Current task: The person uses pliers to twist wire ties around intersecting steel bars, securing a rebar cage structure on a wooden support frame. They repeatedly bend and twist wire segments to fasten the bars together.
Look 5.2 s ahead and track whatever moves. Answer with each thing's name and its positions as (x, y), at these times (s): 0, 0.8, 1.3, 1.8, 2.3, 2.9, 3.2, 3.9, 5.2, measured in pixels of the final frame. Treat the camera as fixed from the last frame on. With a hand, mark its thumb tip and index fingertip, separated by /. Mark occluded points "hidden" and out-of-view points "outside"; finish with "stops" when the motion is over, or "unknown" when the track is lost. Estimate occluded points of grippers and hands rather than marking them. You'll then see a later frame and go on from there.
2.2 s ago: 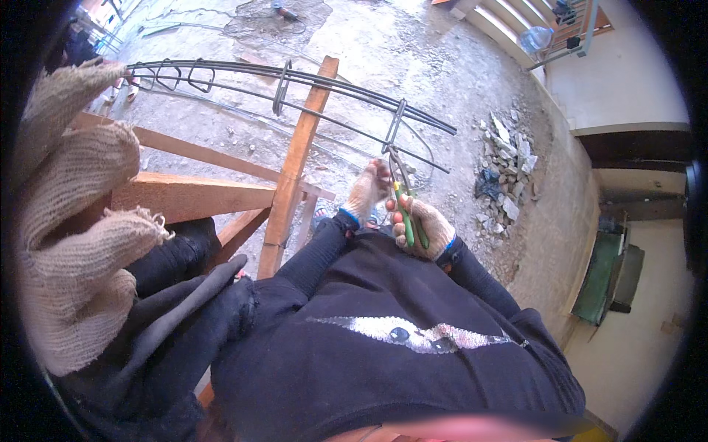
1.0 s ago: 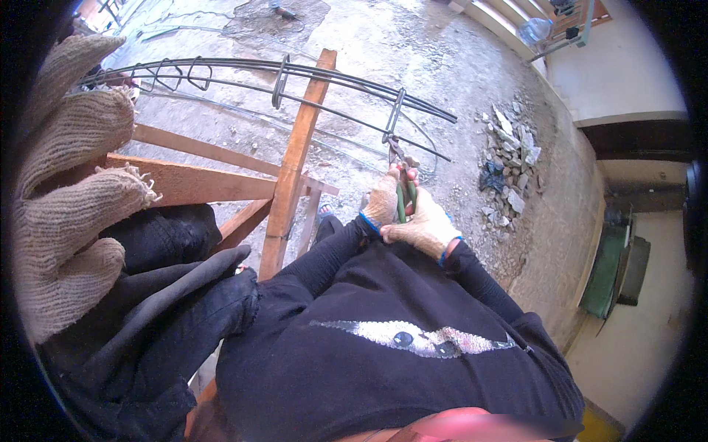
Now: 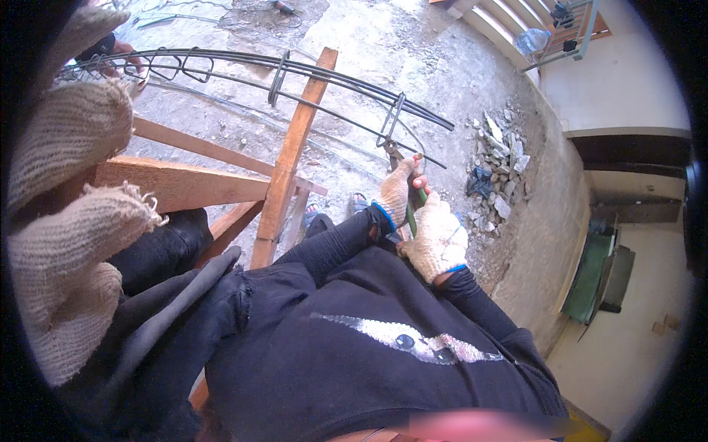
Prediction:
green-handled pliers: (405, 183) (404, 191) (392, 182) (388, 182) (392, 180) (394, 192) (393, 189) (334, 159) (457, 205)
thin tie wire: hidden hidden hidden hidden hidden (383, 199) (383, 200) (394, 175) (435, 185)
left hand: (413, 160)/(416, 168) (402, 179)/(412, 181) (386, 195)/(392, 206) (366, 189)/(375, 192) (367, 192)/(371, 194) (376, 185)/(378, 192) (373, 181)/(375, 186) (325, 155)/(327, 176) (443, 190)/(437, 161)
right hand: (407, 236)/(432, 194) (422, 196)/(400, 211) (424, 201)/(420, 206) (410, 197)/(404, 201) (416, 224)/(414, 222) (397, 223)/(391, 204) (399, 213)/(398, 201) (420, 183)/(408, 184) (436, 224)/(438, 200)

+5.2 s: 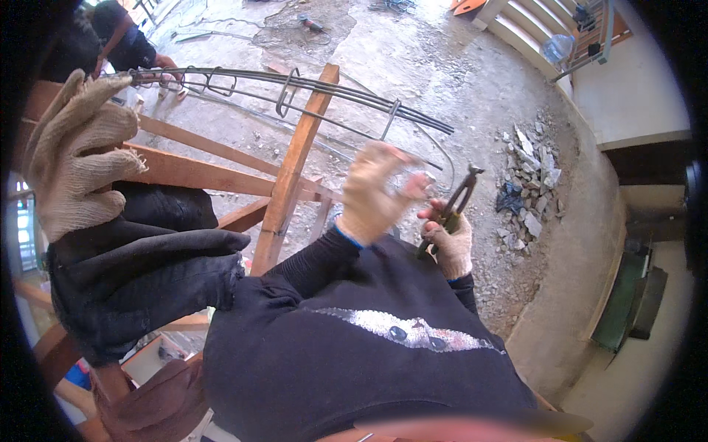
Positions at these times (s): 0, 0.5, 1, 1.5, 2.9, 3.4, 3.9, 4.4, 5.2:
green-handled pliers: (451, 208) (450, 206) (450, 209) (448, 210) (447, 202) (404, 197) (396, 187) stops
thin tie wire: (414, 182) (368, 150) (368, 145) (371, 146) (373, 159) (371, 160) (377, 162) (376, 163) (374, 176)
left hand: (422, 187)/(414, 160) (355, 142)/(364, 148) (356, 137)/(363, 142) (361, 143)/(363, 140) (363, 160)/(382, 172) (373, 179)/(372, 170) (383, 191)/(375, 168) (383, 191)/(375, 169) (362, 176)/(381, 182)
right hand: (428, 226)/(432, 203) (443, 211)/(433, 206) (446, 213)/(434, 206) (444, 214)/(433, 208) (447, 213)/(443, 193) (405, 203)/(398, 189) (393, 195)/(390, 186) (387, 197)/(387, 185) (390, 179)/(380, 183)

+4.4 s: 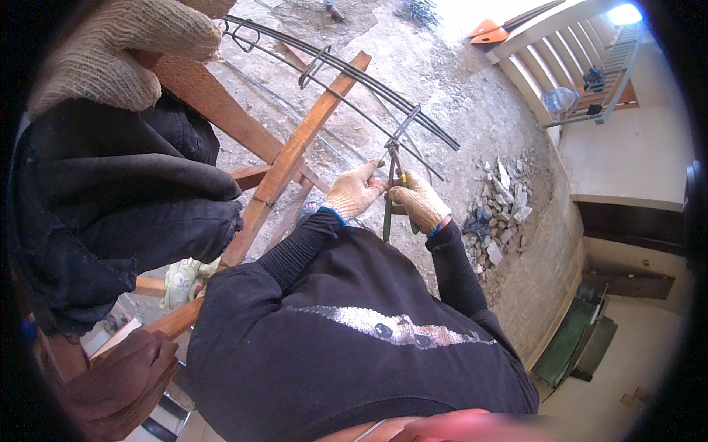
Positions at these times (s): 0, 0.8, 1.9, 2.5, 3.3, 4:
green-handled pliers: (396, 182) (395, 182) (420, 176) (415, 184) (405, 193) (409, 186)
thin tie wire: (383, 158) (376, 171) hidden hidden hidden hidden
left hand: (384, 187)/(379, 164) (364, 167)/(381, 178) (420, 145)/(423, 160) (417, 150)/(421, 161) (411, 159)/(413, 165) (408, 168)/(419, 176)
right hand: (389, 193)/(388, 182) (394, 176)/(383, 178) (419, 207)/(438, 205) (428, 200)/(415, 209) (403, 221)/(399, 219) (413, 216)/(399, 209)

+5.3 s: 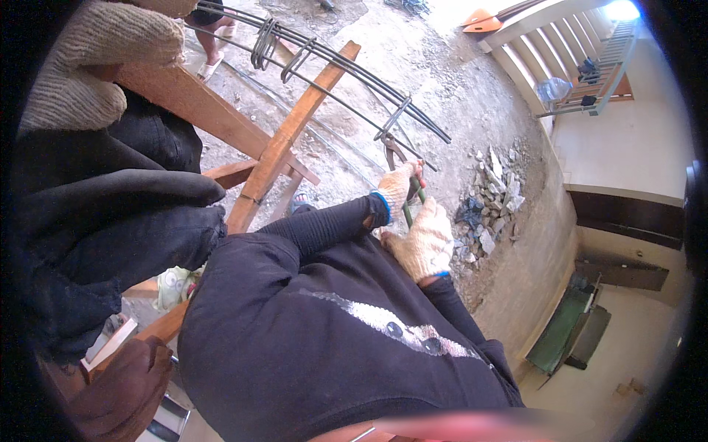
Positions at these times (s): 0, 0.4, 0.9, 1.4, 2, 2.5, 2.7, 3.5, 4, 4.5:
green-handled pliers: (406, 180) (392, 182) (397, 180) (426, 144) (474, 167) (479, 161) (489, 157) (484, 99) (464, 87) (379, 52)
thin tie wire: hidden hidden hidden (432, 188) (495, 207) (502, 178) (511, 173) (493, 76) (476, 28) (416, 7)
left hand: (413, 163)/(420, 166) (401, 168)/(408, 176) (411, 182)/(416, 183) (433, 134)/(433, 151) (486, 176)/(479, 165) (489, 154)/(481, 162) (495, 150)/(488, 157) (488, 99)/(486, 98) (466, 82)/(465, 80) (367, 51)/(366, 46)
right hand: (394, 227)/(424, 203) (406, 207)/(386, 211) (399, 213)/(420, 196) (432, 190)/(429, 184) (517, 218)/(507, 216) (526, 194)/(519, 193) (533, 180)/(526, 182) (538, 74)/(528, 71) (490, 48)/(477, 47) (427, 10)/(422, 14)

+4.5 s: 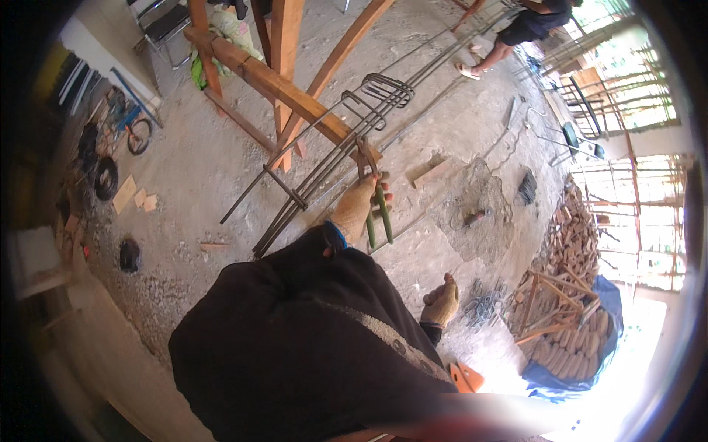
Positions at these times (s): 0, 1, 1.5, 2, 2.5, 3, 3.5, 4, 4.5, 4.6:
green-handled pliers: (373, 190) (270, 112) (276, 109) stops
thin tie wire: (448, 250) (453, 103) (429, 117) (408, 149) (413, 135) (422, 142) (415, 143) (405, 126) stops
long steel rebar cage: (371, 117) (371, 117) (371, 117) (371, 117) (371, 117) (371, 117) (371, 117) (371, 117) (376, 103) (376, 104)
left hand: (371, 174)/(381, 180) (276, 121)/(264, 100) (305, 117)/(286, 101) (397, 140)/(394, 129) (422, 135)/(423, 132) (417, 136)/(410, 128) (408, 137)/(402, 136) (364, 129)/(346, 126) (361, 128)/(350, 122) (361, 130)/(352, 123)
right hand: (452, 277)/(446, 273) (454, 150)/(447, 147) (441, 133)/(436, 128) (428, 173)/(420, 172) (433, 140)/(426, 132) (432, 137)/(424, 140) (424, 149)/(415, 150) (419, 139)/(411, 142) (416, 134)/(409, 138) (414, 135)/(408, 139)

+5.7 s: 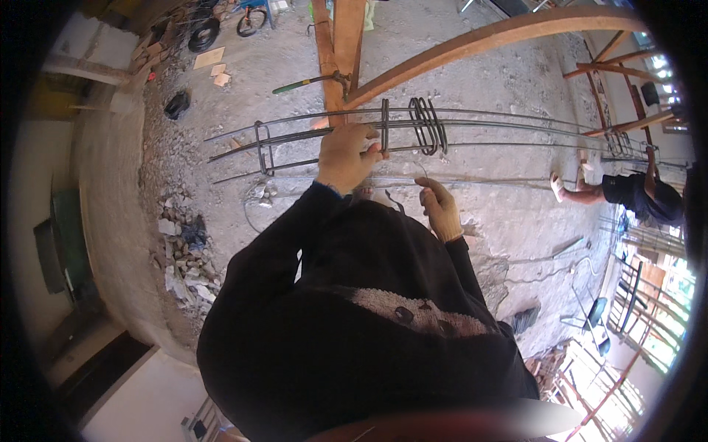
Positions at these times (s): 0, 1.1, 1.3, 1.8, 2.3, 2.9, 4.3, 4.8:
long steel rebar cage: (407, 126) (402, 125) (402, 125) (402, 125) (402, 125) (434, 125) (407, 124) (395, 122)
rectangular steel stirrup: (385, 128) (384, 131) (362, 138) (354, 140) (353, 132) stops
left hand: (377, 148)/(373, 134) (391, 159)/(386, 98) (372, 161)/(366, 99) (361, 166)/(352, 100) (242, 124)/(220, 124) (252, 134)/(244, 136) (239, 123)/(229, 130) (246, 117)/(239, 127)
right hand: (424, 190)/(418, 184) (426, 189)/(417, 188) (426, 191)/(416, 189) (421, 190)/(412, 189) (424, 192)/(414, 196) (414, 188)/(409, 190) (476, 142)/(470, 141) (480, 135)/(474, 142)

